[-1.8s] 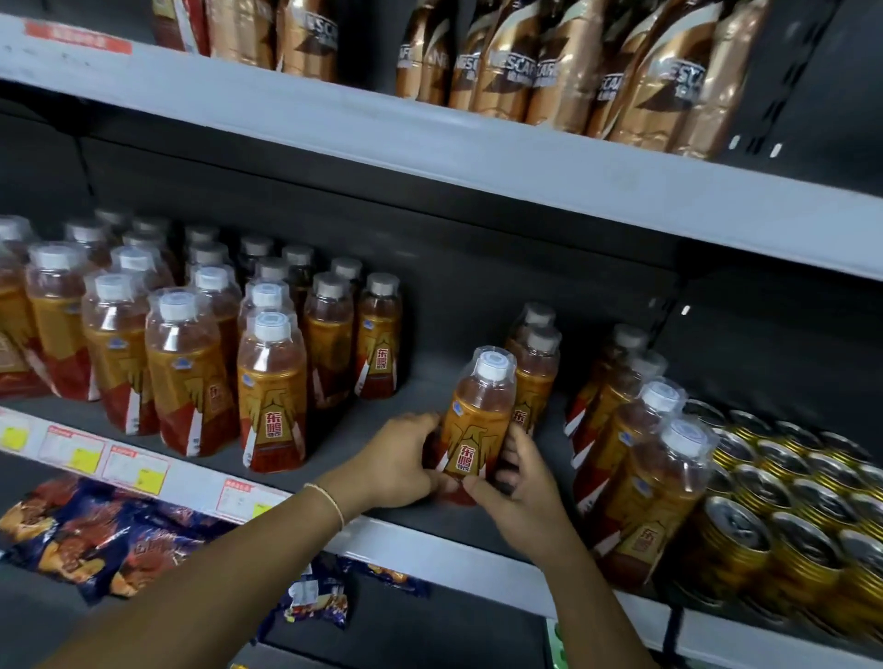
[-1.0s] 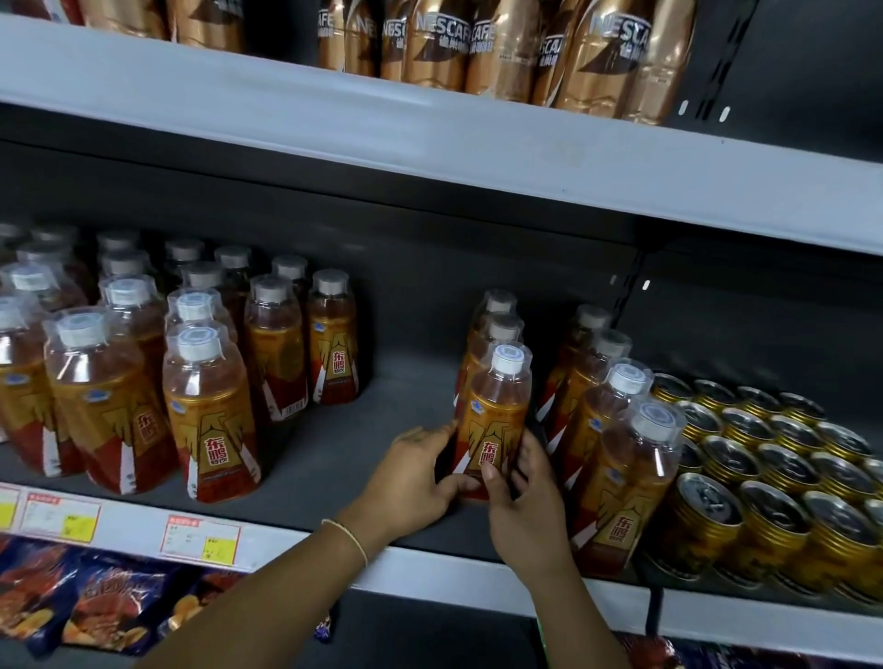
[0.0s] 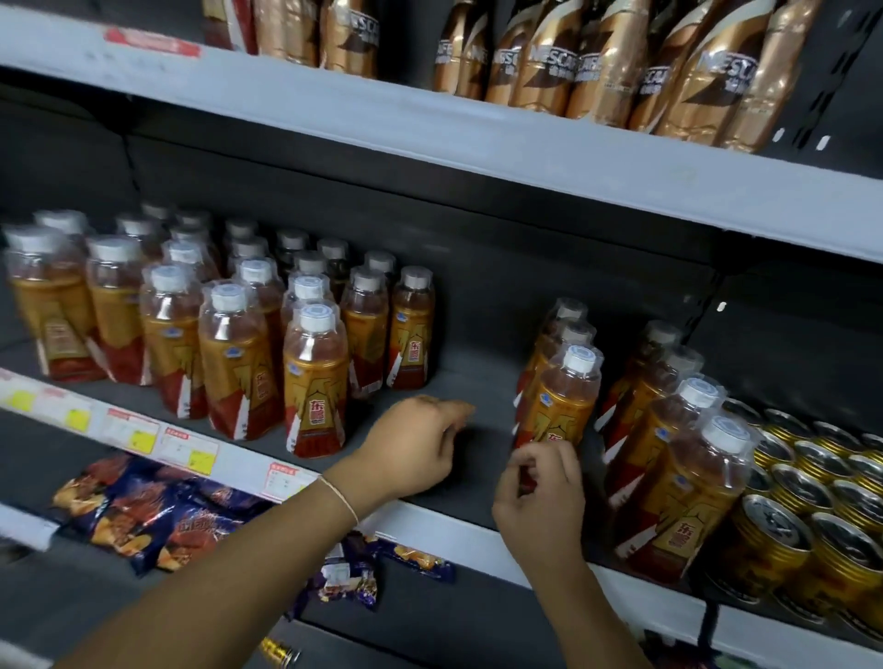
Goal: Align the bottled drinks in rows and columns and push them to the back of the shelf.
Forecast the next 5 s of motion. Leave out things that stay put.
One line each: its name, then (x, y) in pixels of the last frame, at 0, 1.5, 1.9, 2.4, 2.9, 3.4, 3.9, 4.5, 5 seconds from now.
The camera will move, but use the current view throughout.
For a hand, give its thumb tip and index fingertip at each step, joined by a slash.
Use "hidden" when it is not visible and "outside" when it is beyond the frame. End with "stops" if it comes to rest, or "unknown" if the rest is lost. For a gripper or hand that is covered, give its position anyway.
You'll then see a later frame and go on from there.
amber drink bottle with clear cap: (559, 411) (559, 411) (559, 411) (559, 411) (559, 411) (562, 385) (567, 384) (596, 385) (604, 384)
amber drink bottle with clear cap: (316, 382) (520, 452) (559, 461) (557, 458) (556, 459) (556, 465) (559, 464) (584, 472) (586, 471)
amber drink bottle with clear cap: (556, 328) (556, 328) (556, 328) (556, 328) (556, 328) (565, 320) (566, 317) (593, 323) (602, 324)
amber drink bottle with clear cap: (559, 353) (559, 353) (559, 353) (559, 353) (559, 353) (577, 338) (587, 342) (618, 350) (625, 351)
left hand: (454, 423)/(473, 404) (494, 518)/(502, 479) (526, 521)/(536, 494) (539, 516)/(539, 467) (514, 376)/(502, 368) (530, 358)/(563, 377) (544, 366)/(559, 379) (568, 373)/(584, 389) (571, 378)/(588, 399)
right hand: (516, 468)/(516, 462) (501, 498)/(541, 443) (537, 502)/(569, 456) (537, 507)/(569, 459) (536, 511)/(579, 473) (524, 508)/(576, 484) (534, 510)/(574, 487) (561, 518)/(603, 497) (564, 518)/(607, 493)

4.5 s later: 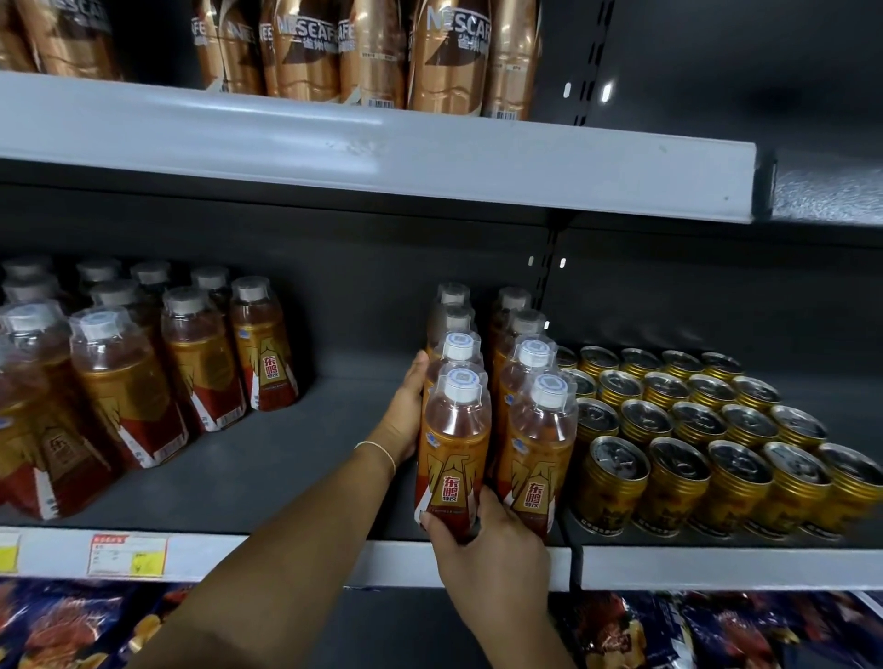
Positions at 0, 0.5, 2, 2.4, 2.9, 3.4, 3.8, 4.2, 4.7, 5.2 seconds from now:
amber drink bottle with clear cap: (450, 364) (455, 361) (448, 385) stops
amber drink bottle with clear cap: (450, 301) (454, 300) (444, 324) stops
amber drink bottle with clear cap: (448, 327) (454, 327) (445, 352) stops
amber drink bottle with clear cap: (263, 343) (263, 343) (263, 343) (263, 343) (263, 343) (263, 343) (250, 342) (278, 357) (316, 337) (302, 334)
left hand: (428, 357)/(453, 368) (427, 361)/(454, 377) (440, 418)/(441, 394) (439, 419)/(448, 397) (390, 419)/(406, 424) (219, 421)/(236, 420) (200, 426)/(220, 404) (267, 410)/(297, 396) (317, 395)/(337, 370) (286, 399)/(310, 386)
right hand: (421, 509)/(470, 473) (423, 509)/(473, 469) (499, 519)/(542, 513) (502, 525)/(543, 516) (408, 552)/(409, 530) (267, 423)/(289, 395) (250, 369)/(271, 349) (288, 387)/(338, 364) (347, 376)/(369, 365) (346, 374)/(373, 364)

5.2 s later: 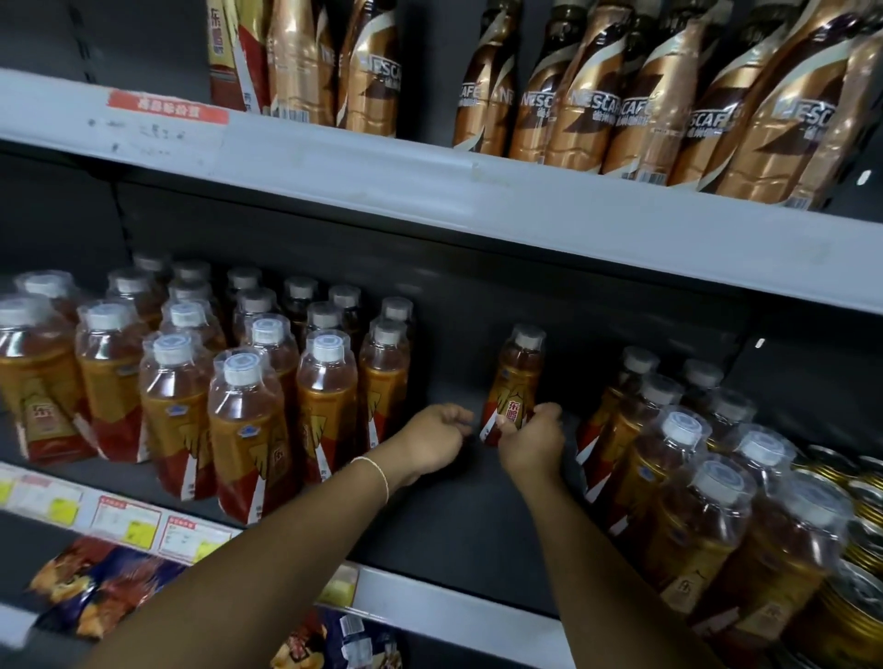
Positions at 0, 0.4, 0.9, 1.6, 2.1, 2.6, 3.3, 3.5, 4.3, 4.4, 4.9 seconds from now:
amber drink bottle with clear cap: (513, 386) (524, 360) stops
amber drink bottle with clear cap: (384, 383) (384, 380) (424, 420) (516, 432) (520, 419) (513, 419) (527, 401) stops
amber drink bottle with clear cap: (328, 407) (328, 407) (328, 407) (328, 407) (328, 407) (328, 407) (328, 384) (346, 391) (481, 452) (493, 453) (517, 455)
left hand: (454, 439)/(478, 430) (380, 465)/(392, 465) (397, 473)/(407, 448) (495, 480)/(477, 451) (499, 468)/(487, 437) (465, 457)/(452, 450) (343, 433)/(359, 365) (334, 440)/(354, 371) (460, 502)/(465, 473) (468, 501)/(473, 459) (492, 491)/(490, 443)
right hand: (503, 420)/(530, 414) (373, 422)/(403, 378) (426, 452)/(434, 405) (490, 472)/(514, 446) (499, 454)/(521, 426) (496, 450)/(528, 438) (335, 423)/(331, 415) (344, 443)/(355, 412) (471, 498)/(496, 447) (481, 497)/(502, 458) (498, 494)/(521, 457)

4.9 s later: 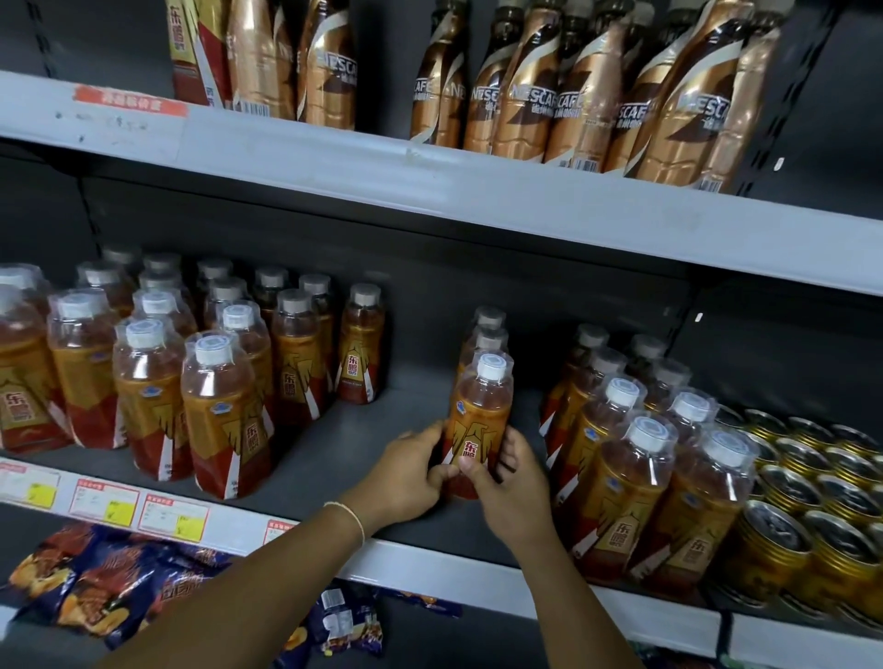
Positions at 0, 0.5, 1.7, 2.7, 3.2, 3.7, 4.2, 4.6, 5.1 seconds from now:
amber drink bottle with clear cap: (484, 326) (484, 326) (484, 326) (484, 326) (484, 326) (484, 326) (488, 324) (490, 323) (509, 325)
amber drink bottle with clear cap: (481, 352) (481, 352) (481, 352) (481, 352) (481, 352) (481, 352) (488, 350) (488, 348) (508, 349)
amber drink bottle with clear cap: (476, 423) (473, 422) (479, 402) (479, 402) (479, 402) (479, 402) (487, 381) (486, 378) (505, 381)
amber drink bottle with clear cap: (226, 415) (226, 415) (309, 434) (470, 469) (477, 466) (477, 467) (476, 468) (475, 464) (496, 468)
left hand: (456, 460)/(454, 417) (428, 459)/(438, 422) (265, 438)/(263, 475) (435, 438)/(430, 486) (441, 434)/(433, 482) (445, 379)/(453, 387) (455, 357)/(493, 380) (456, 356)/(495, 377) (470, 358)/(510, 381)
right hand: (461, 462)/(481, 427) (464, 451)/(494, 432) (269, 493)/(325, 437) (441, 523)/(492, 463) (449, 518)/(498, 460) (449, 522)/(498, 460) (448, 524)/(494, 484) (448, 523)/(489, 486) (474, 521)/(514, 488)

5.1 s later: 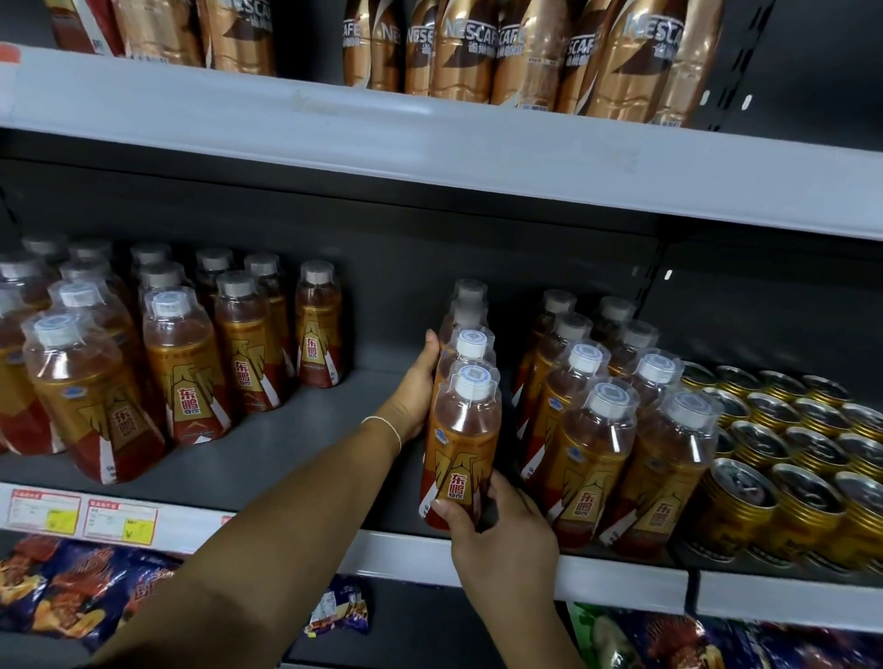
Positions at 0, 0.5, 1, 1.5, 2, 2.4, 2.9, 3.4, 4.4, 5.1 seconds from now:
amber drink bottle with clear cap: (468, 295) (484, 297) (491, 298) (500, 299) (486, 321) stops
amber drink bottle with clear cap: (464, 320) (482, 321) (490, 322) (499, 323) (487, 348) stops
amber drink bottle with clear cap: (462, 355) (484, 357) (490, 359) (499, 358) (488, 383) stops
amber drink bottle with clear cap: (459, 444) (483, 447) (491, 449) (495, 450) (497, 453) (502, 451) stops
amber drink bottle with clear cap: (319, 324) (319, 324) (319, 324) (319, 324) (319, 324) (319, 324) (319, 324) (319, 324) (294, 314) (349, 352)
left hand: (432, 333)/(475, 353) (452, 337)/(487, 360) (459, 339)/(499, 359) (469, 338)/(504, 352) (452, 381)/(504, 392) (456, 383)/(507, 390) (457, 384)/(496, 391) (448, 375)/(445, 379) (263, 376)/(276, 331) (324, 403)/(359, 388)
right hand: (436, 501)/(480, 463) (454, 527)/(503, 492) (464, 528)/(511, 492) (464, 531)/(514, 497) (475, 529)/(506, 517) (483, 524)/(505, 509) (486, 512)/(505, 494) (464, 490)/(476, 518) (296, 344)/(332, 340) (361, 377)/(398, 353)

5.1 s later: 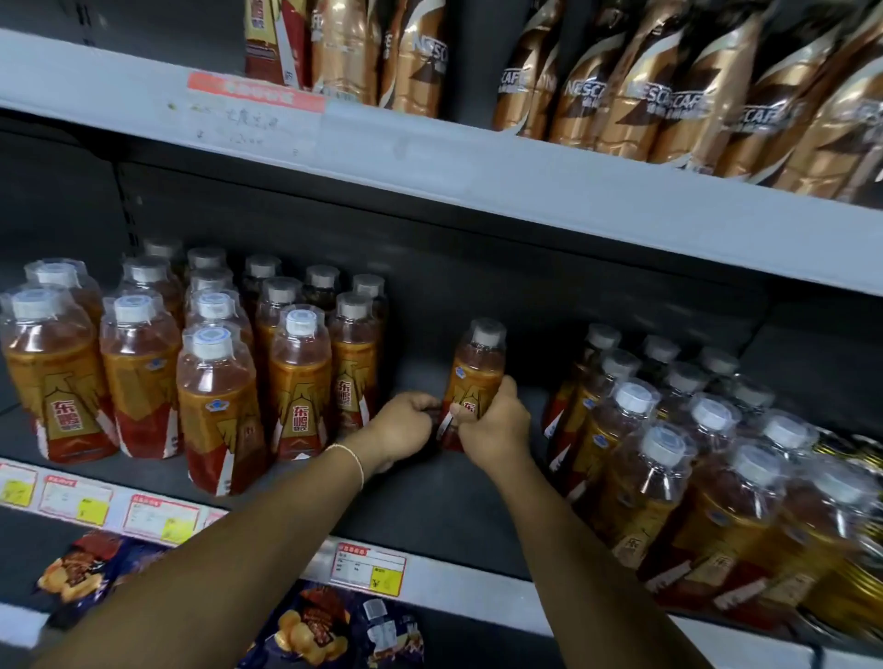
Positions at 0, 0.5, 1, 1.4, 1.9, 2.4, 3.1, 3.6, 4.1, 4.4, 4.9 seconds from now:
amber drink bottle with clear cap: (470, 385) (488, 383) (482, 367) (481, 364) (492, 320) stops
amber drink bottle with clear cap: (355, 359) (355, 359) (355, 359) (355, 359) (355, 359) (355, 355) (440, 404) (474, 397) stops
left hand: (420, 429)/(451, 417) (440, 428)/(465, 413) (419, 416)/(438, 402) (410, 426)/(437, 404) (378, 424)/(402, 407) (349, 426)/(361, 419) (427, 446)/(420, 419) (457, 439)/(456, 406) (464, 435)/(463, 398) (464, 434)/(463, 397) (436, 433)/(432, 413)
right hand: (458, 406)/(492, 384) (471, 418)/(504, 399) (463, 400)/(494, 390) (463, 400)/(492, 389) (460, 387)/(482, 394) (339, 368)/(356, 327) (436, 410)/(459, 355) (466, 422)/(485, 395) (474, 418)/(490, 391) (475, 418)/(490, 392) (475, 417)/(493, 420)

